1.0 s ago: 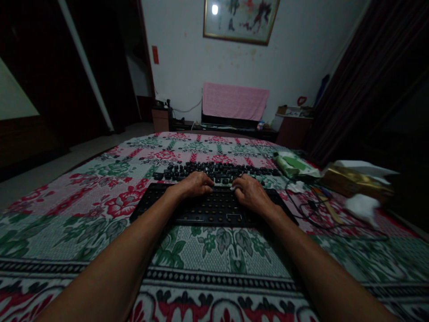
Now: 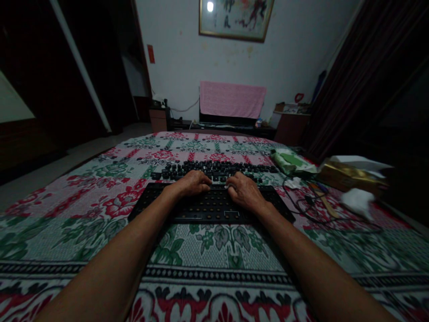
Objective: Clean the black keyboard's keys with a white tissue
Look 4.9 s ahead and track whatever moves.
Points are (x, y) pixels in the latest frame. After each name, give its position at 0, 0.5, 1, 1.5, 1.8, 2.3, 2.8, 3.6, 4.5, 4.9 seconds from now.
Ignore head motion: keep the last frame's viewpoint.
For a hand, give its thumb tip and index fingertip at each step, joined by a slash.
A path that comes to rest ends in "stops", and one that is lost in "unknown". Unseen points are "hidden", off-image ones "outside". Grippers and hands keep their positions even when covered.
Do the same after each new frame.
small wadded white tissue: (227, 187) (223, 185) (213, 182) (227, 186) (225, 188) (222, 192) (232, 191) (214, 192) (222, 197) (223, 197)
right hand: (231, 186)/(226, 185) (228, 187)/(223, 185) (219, 185)/(214, 185) (232, 186)/(226, 183) (227, 191)/(221, 191) (228, 191)/(223, 190) (234, 191)/(229, 191) (221, 193)/(214, 191) (225, 197)/(218, 196) (225, 196)/(219, 196)

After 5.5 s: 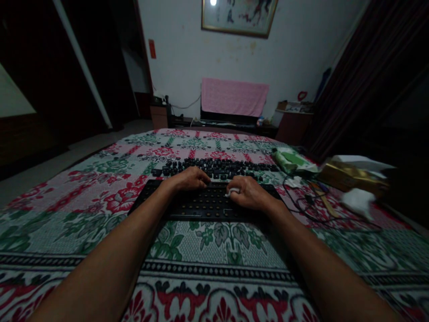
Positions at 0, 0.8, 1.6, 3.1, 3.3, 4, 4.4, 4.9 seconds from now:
small wadded white tissue: (233, 191) (236, 191) (227, 193) (221, 196) (221, 193) (212, 182) (213, 185) (217, 192)
right hand: (232, 192)/(227, 193) (236, 194)/(230, 195) (226, 195)/(221, 195) (221, 198)/(217, 197) (222, 195)/(216, 193) (217, 191)/(212, 191) (219, 189)/(213, 187) (222, 193)/(216, 191)

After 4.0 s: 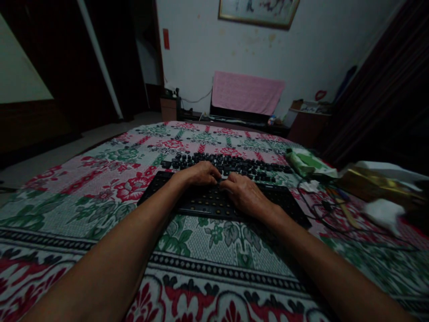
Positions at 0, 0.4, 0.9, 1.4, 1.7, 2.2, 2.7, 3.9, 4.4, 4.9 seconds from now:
small wadded white tissue: (223, 179) (224, 182) (228, 189) (230, 195) (237, 197) (243, 198) (249, 198) (246, 192) (251, 193) (253, 204)
left hand: (213, 183)/(222, 182) (213, 183)/(222, 181) (213, 183)/(222, 180) (214, 183)/(222, 180) (213, 183)/(222, 181) (214, 183)/(222, 180) (214, 183)/(221, 180) (214, 183)/(222, 180) (214, 183)/(219, 179) (206, 188)/(212, 187)
right hand: (228, 189)/(223, 189) (230, 187)/(223, 184) (233, 192)/(226, 189) (234, 197)/(226, 195) (239, 198)/(232, 197) (243, 199)/(236, 201) (251, 203)/(241, 204) (246, 193)/(239, 190) (251, 195)/(244, 192) (254, 208)/(246, 202)

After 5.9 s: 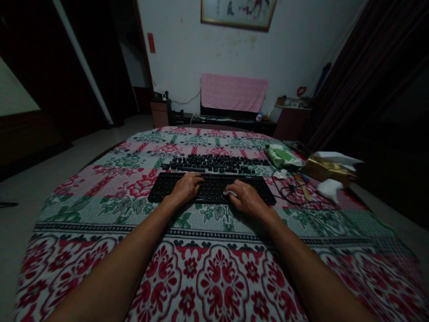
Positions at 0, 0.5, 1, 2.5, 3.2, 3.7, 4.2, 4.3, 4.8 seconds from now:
small wadded white tissue: (230, 193) (229, 195) (234, 193) (230, 196) (231, 196) (225, 199) (226, 197) (228, 195) (218, 194)
right hand: (231, 195)/(225, 192) (231, 196)/(225, 194) (235, 194)/(231, 195) (230, 198)/(225, 196) (231, 198)/(227, 197) (225, 200)/(221, 199) (226, 198)/(222, 196) (229, 198)/(225, 195) (218, 197)/(213, 195)

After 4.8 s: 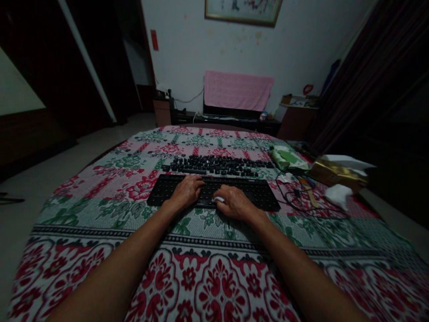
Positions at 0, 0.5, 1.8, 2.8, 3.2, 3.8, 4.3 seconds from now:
small wadded white tissue: (219, 199) (222, 200) (218, 198) (218, 193) (224, 192) (223, 190) (222, 188)
right hand: (219, 202)/(214, 200) (222, 203)/(216, 200) (219, 200)/(215, 197) (219, 195)/(214, 192) (224, 193)/(221, 191) (224, 191)/(221, 190) (223, 189)/(219, 188)

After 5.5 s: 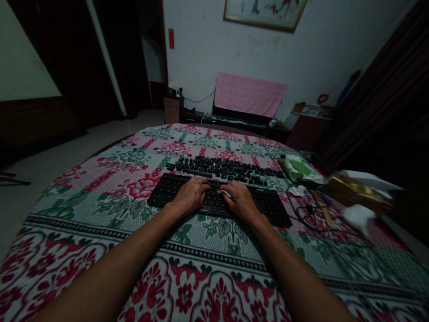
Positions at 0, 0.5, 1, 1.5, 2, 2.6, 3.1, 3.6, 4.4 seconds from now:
small wadded white tissue: (225, 192) (227, 192) (229, 191) (225, 188) (233, 181) (234, 183) (213, 181) (199, 180) (217, 180)
left hand: (205, 192)/(210, 189) (205, 192)/(210, 189) (205, 191)/(210, 189) (205, 192)/(210, 189) (205, 191)/(209, 189) (205, 191)/(210, 189) (215, 192)/(218, 180) (197, 182)/(202, 177) (212, 181)/(216, 180)
right hand: (224, 193)/(220, 191) (227, 193)/(224, 192) (229, 191)/(226, 189) (227, 190)/(223, 187) (231, 182)/(228, 180) (232, 182)/(228, 181) (214, 183)/(209, 177) (228, 184)/(225, 178) (226, 189)/(223, 184)

